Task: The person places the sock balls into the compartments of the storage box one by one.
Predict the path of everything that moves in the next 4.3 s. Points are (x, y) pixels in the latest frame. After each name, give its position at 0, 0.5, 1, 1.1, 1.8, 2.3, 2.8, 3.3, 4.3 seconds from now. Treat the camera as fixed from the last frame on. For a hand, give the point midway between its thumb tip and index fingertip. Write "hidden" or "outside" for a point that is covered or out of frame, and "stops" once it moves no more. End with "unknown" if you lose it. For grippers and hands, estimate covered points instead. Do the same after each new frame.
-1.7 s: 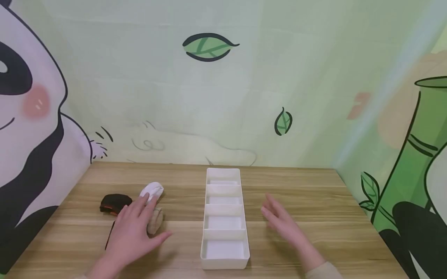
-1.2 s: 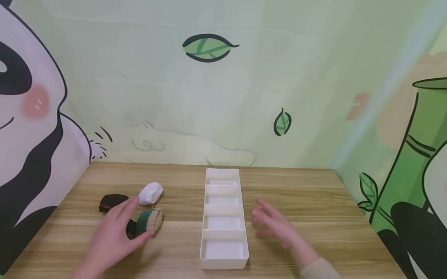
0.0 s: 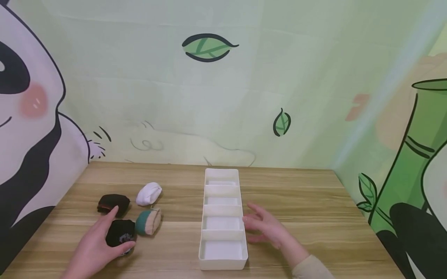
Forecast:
black sock ball with gray logo: (121, 234) (121, 234) (120, 234) (120, 234) (120, 232) (120, 233) (120, 231) (117, 231) (114, 212)
left hand: (133, 217) (129, 222) (129, 222) (129, 223) (128, 223) (128, 224) (128, 223) (124, 221) (121, 206)

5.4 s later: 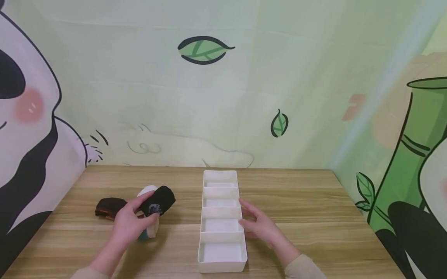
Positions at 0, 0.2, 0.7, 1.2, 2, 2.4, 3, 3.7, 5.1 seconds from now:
black sock ball with gray logo: (158, 201) (166, 200) (182, 200) (193, 196) (208, 187) (213, 181) (219, 175) (220, 173) (220, 177)
left hand: (159, 197) (167, 196) (182, 195) (192, 192) (205, 183) (210, 178) (216, 172) stops

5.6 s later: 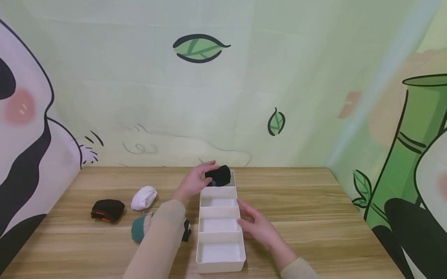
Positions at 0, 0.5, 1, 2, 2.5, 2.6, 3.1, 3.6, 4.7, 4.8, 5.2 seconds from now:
left hand: (214, 171) (217, 173) (217, 175) (210, 173) (199, 176) (197, 177) (174, 183) (144, 180) (125, 186) (124, 188) (123, 192)

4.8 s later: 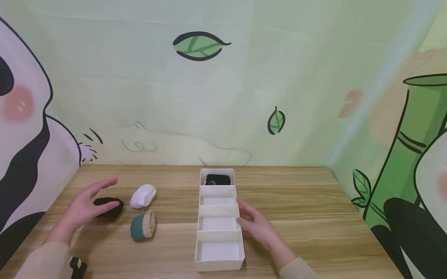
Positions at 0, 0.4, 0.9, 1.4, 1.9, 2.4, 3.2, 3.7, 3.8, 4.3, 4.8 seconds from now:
black sock ball with orange trim: (108, 208) (108, 208) (108, 208) (108, 208) (107, 209) (107, 209) (108, 211) (109, 211) (110, 210) (115, 201) (129, 195)
left hand: (124, 186) (122, 191) (122, 198) (121, 200) (120, 201) (119, 201) (120, 202) (120, 203) (121, 202) (125, 194) (136, 188)

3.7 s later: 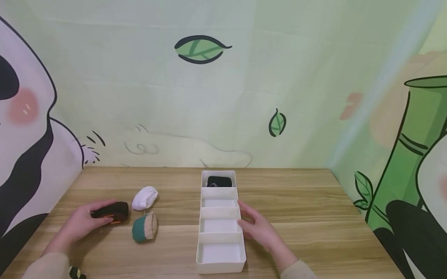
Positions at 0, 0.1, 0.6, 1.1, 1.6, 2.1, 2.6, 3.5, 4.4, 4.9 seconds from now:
black sock ball with orange trim: (112, 212) (112, 211) (117, 202) (130, 196) (152, 199) (170, 201) (181, 197) (207, 191) (218, 192) (220, 195)
left hand: (122, 204) (122, 204) (127, 196) (138, 189) (158, 193) (175, 194) (185, 190) (208, 186) (219, 187) (220, 189)

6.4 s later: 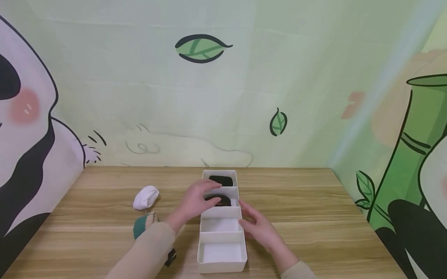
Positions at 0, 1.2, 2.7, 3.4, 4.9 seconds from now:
left hand: (219, 188) (182, 199) (162, 208) (158, 211) (162, 213)

